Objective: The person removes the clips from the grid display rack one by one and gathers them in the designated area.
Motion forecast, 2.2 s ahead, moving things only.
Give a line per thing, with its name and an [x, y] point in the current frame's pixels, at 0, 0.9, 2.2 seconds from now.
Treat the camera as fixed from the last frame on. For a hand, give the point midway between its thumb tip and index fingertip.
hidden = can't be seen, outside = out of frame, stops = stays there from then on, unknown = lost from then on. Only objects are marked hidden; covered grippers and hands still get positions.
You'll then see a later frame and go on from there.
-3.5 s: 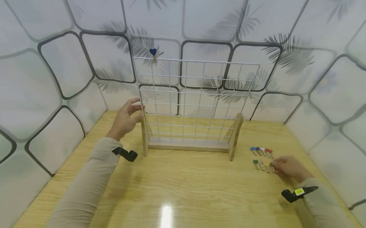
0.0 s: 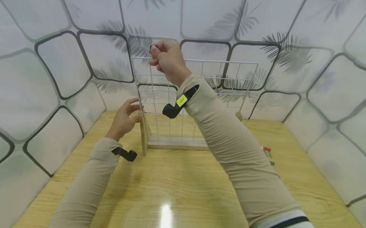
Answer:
wooden clip with dark blue heart: [152, 49] [208, 92] [283, 163]
right hand: [151, 49] [207, 91] [281, 166]

